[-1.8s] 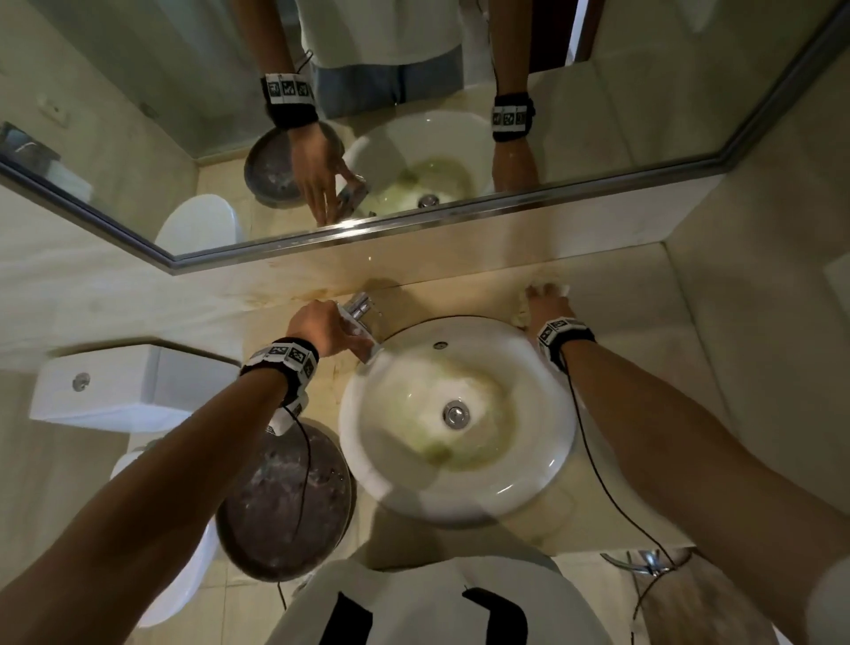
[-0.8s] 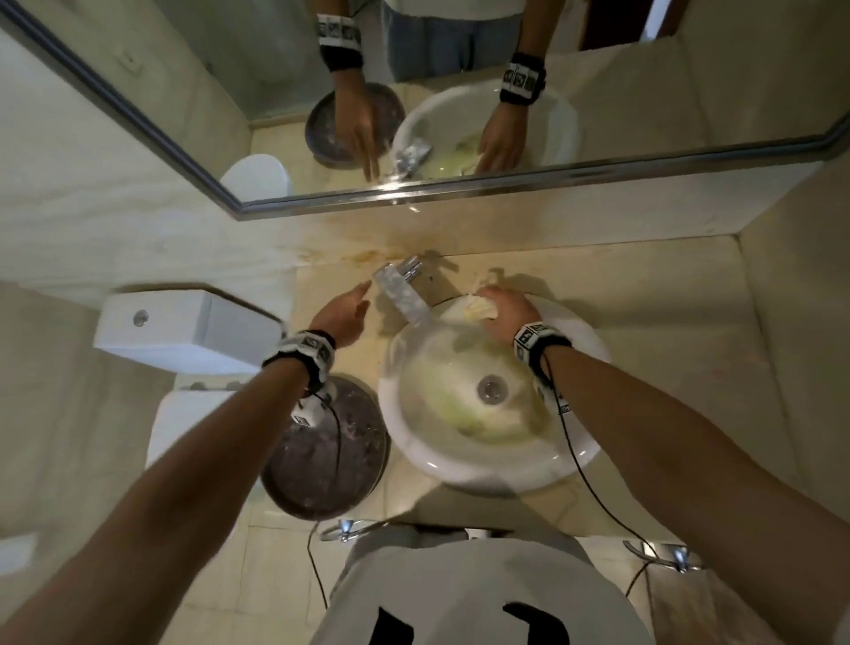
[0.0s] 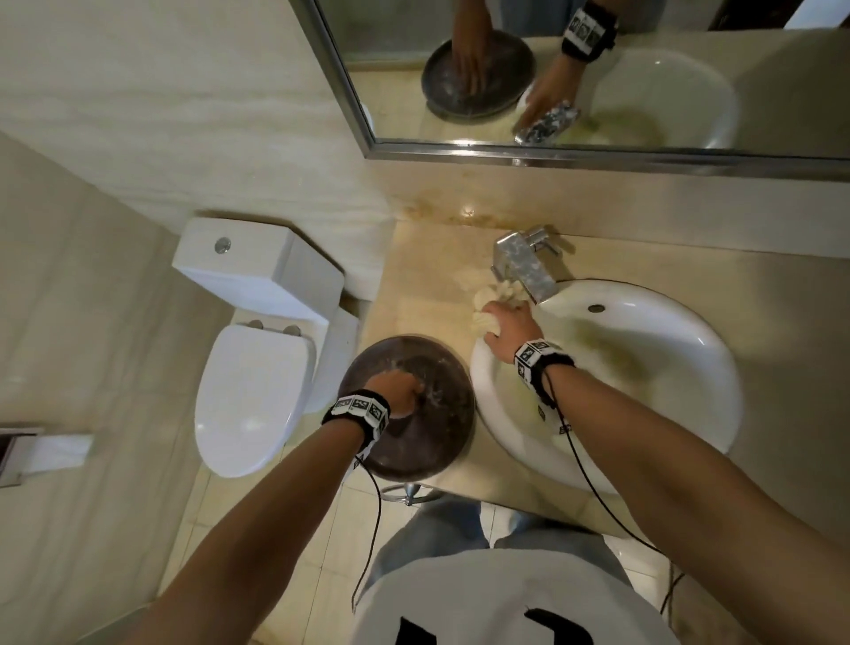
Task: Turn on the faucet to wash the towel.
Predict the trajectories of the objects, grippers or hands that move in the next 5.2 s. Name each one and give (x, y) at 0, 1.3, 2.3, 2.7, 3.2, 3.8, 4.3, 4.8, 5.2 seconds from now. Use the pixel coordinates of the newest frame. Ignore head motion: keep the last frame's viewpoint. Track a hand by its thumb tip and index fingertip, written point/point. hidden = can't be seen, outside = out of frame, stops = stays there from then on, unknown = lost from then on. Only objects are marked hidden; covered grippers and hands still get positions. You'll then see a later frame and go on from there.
pale yellow towel: (493, 307) (491, 319) (633, 354) (620, 352) (601, 350) (568, 335) (607, 364) (580, 392) (582, 370)
chrome faucet lever handle: (543, 239) (543, 239) (543, 239) (551, 242) (553, 240) (555, 225) (552, 239) stops
left hand: (412, 397)/(422, 398) (413, 378)/(413, 378) (556, 277)/(549, 267) (555, 273)/(558, 236) (539, 281)/(549, 260) (574, 237)/(568, 231) (545, 370)/(540, 358) (568, 411)/(551, 391) (571, 380)/(573, 357)
right hand: (486, 335)/(484, 311) (489, 343)/(500, 333) (643, 370)/(646, 364) (626, 365)/(639, 356) (601, 368)/(616, 357) (567, 354)/(581, 343) (598, 354)/(619, 340) (589, 415)/(600, 385) (595, 353)/(596, 354)

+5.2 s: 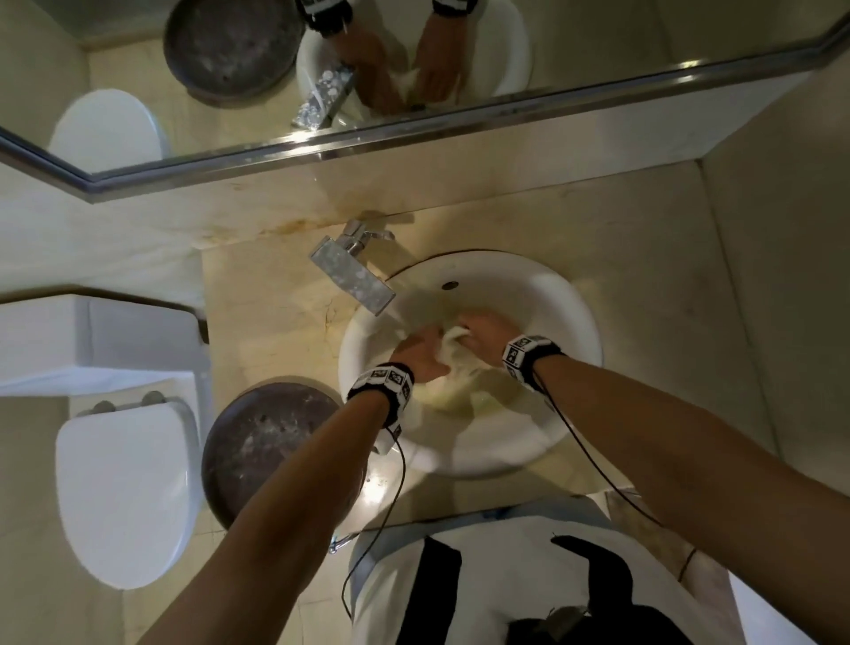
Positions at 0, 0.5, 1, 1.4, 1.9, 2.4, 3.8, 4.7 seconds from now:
pale yellow towel: (454, 354) (449, 346) (468, 324) (458, 353) (451, 374) (454, 337) (453, 315) (454, 352)
left hand: (447, 368)/(444, 341) (423, 374)/(419, 340) (416, 324)/(426, 316) (421, 382)/(430, 360) (435, 385)/(432, 368) (446, 339)/(441, 325) (417, 333)/(426, 311) (448, 373)/(456, 355)
right hand: (460, 334)/(463, 333) (470, 339)/(476, 317) (498, 305)/(493, 297) (483, 378)/(478, 347) (466, 388)/(456, 356) (480, 330)/(474, 314) (499, 322)/(476, 294) (474, 365)/(464, 348)

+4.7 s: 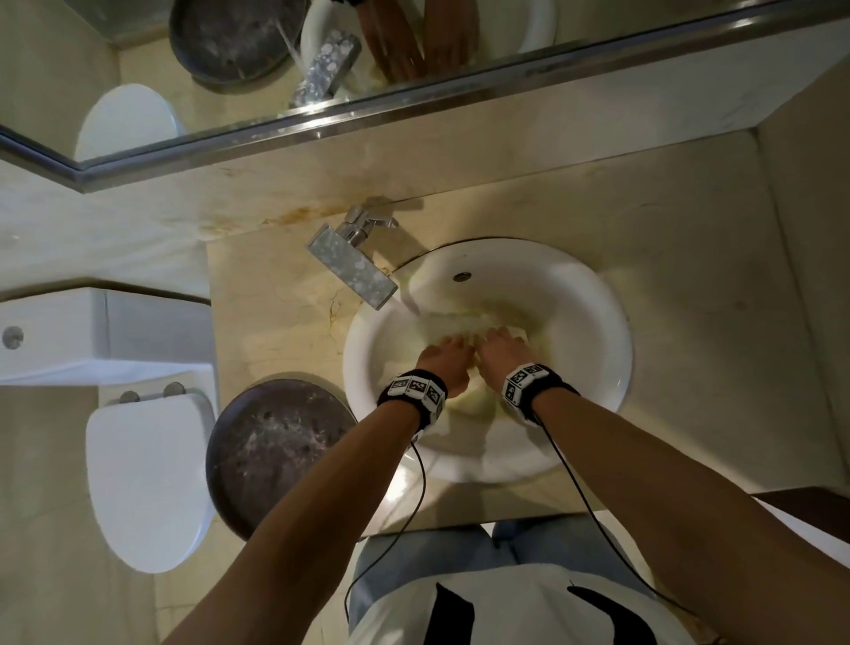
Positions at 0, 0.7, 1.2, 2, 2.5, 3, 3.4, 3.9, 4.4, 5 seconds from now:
pale yellow towel: (467, 348) (464, 363) (471, 361) (474, 380) (482, 367) (475, 372) (475, 366) (470, 366) (477, 375) (477, 371)
left hand: (460, 371)/(470, 351) (435, 365)/(436, 341) (437, 361)/(439, 325) (449, 372)/(461, 357) (475, 383)/(462, 347) (450, 396)/(469, 349) (448, 392)/(470, 359) (449, 396)/(463, 385) (454, 384)/(472, 363) (442, 399)/(472, 365)
right hand: (489, 362)/(479, 344) (495, 384)/(481, 347) (500, 377)/(489, 340) (494, 373)/(487, 335) (478, 366)/(484, 351) (486, 379)/(469, 337) (494, 381)/(480, 340) (499, 399)/(503, 391) (498, 395)/(489, 364) (508, 398)/(485, 361)

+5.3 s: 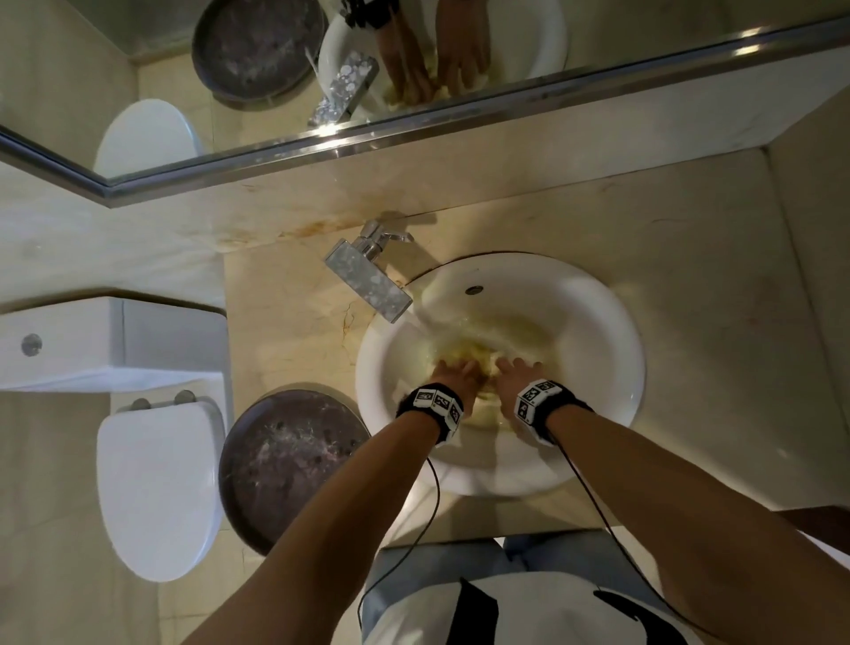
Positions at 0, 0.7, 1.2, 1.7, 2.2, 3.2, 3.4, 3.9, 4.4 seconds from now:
pale yellow towel: (485, 379) (482, 374) (486, 393) (500, 361) (491, 392) (497, 385) (491, 387) (480, 399) (495, 382)
left hand: (460, 397)/(485, 376) (461, 398)/(484, 369) (452, 384)/(475, 351) (466, 365)/(463, 369) (458, 397)/(462, 383) (474, 407)/(490, 365) (472, 407)/(489, 364) (461, 377)/(480, 348) (474, 344)/(467, 350)
right hand: (509, 405)/(496, 381) (503, 396)/(496, 380) (512, 396)/(499, 356) (510, 358)/(522, 339) (514, 395)/(513, 371) (510, 414)/(487, 363) (513, 417)/(487, 366) (498, 374)/(487, 361) (535, 358)/(532, 345)

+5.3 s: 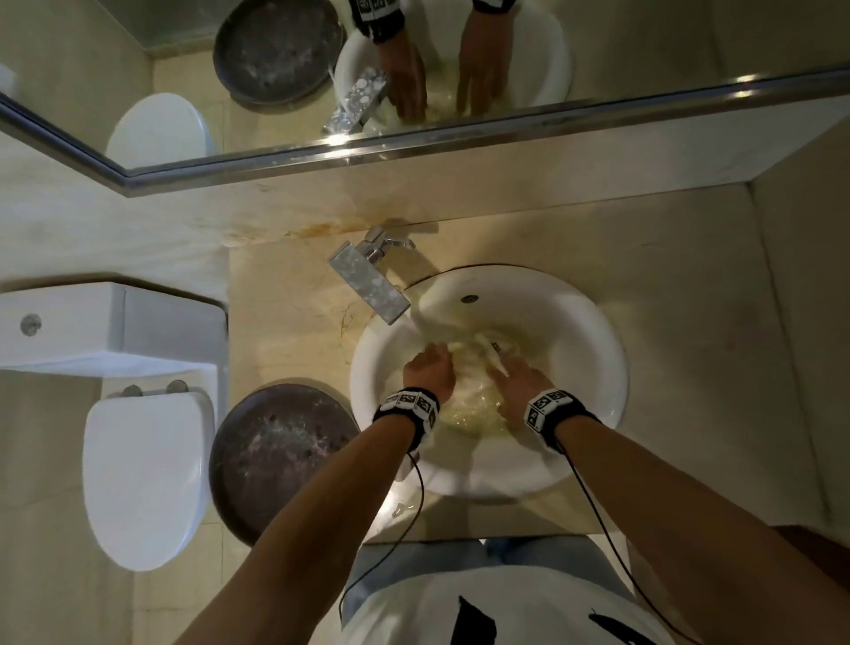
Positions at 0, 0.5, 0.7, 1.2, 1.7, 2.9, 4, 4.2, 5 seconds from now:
pale yellow towel: (473, 383) (479, 380) (476, 387) (477, 404) (482, 374) (487, 379) (481, 395) (482, 375) (477, 379)
left hand: (441, 364)/(442, 355) (462, 417)/(467, 360) (445, 420)/(468, 361) (442, 421)/(451, 412) (452, 364)/(454, 348) (456, 389)/(455, 366) (448, 398)/(460, 372) (428, 373)/(438, 365) (475, 411)/(465, 371)
right hand: (503, 408)/(488, 361) (486, 412)/(486, 358) (489, 387)/(480, 361) (490, 412)/(515, 399) (494, 348)/(512, 334) (494, 400)/(505, 361) (515, 398)/(508, 356) (531, 371)/(528, 341) (479, 414)/(486, 354)

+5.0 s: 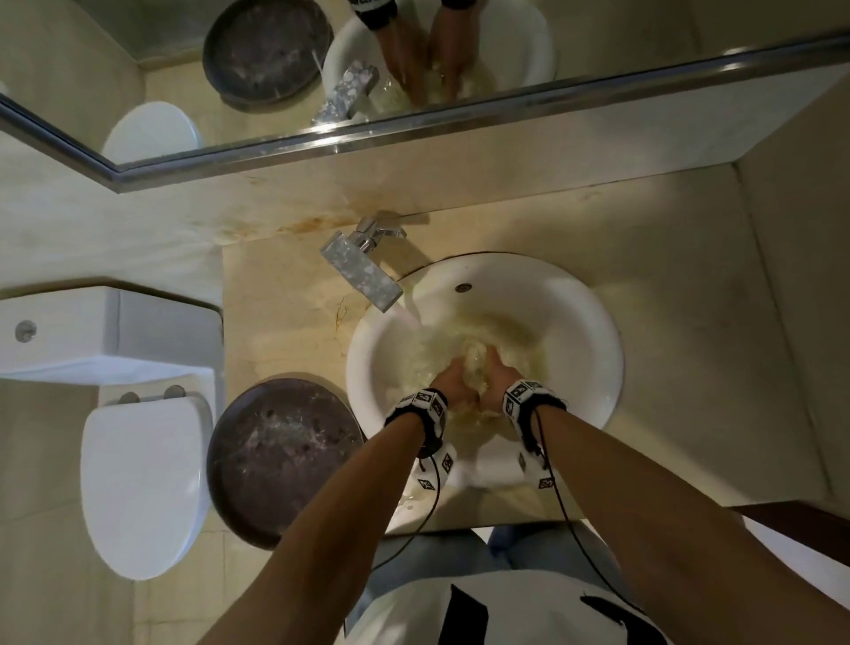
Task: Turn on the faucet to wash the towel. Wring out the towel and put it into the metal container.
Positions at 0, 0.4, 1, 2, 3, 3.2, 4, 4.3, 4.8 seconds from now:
pale yellow towel: (474, 368) (473, 379) (471, 397) (499, 321) (466, 359) (458, 358) (481, 332) (511, 315) (552, 290)
chrome faucet lever handle: (386, 230) (386, 230) (386, 230) (393, 236) (371, 250) stops
left hand: (473, 400)/(462, 362) (432, 378)/(438, 357) (445, 400)/(447, 395) (426, 293)/(425, 256) (462, 332)/(447, 333) (467, 339)/(465, 338) (458, 288)/(491, 264) (469, 290)/(473, 251) (489, 308)/(505, 235)
right hand: (477, 403)/(482, 343) (503, 376)/(502, 355) (490, 407)/(492, 356) (500, 331)/(512, 299) (477, 358)/(492, 326) (458, 370)/(477, 298) (463, 314)/(485, 323) (500, 273)/(502, 289) (565, 176)/(538, 203)

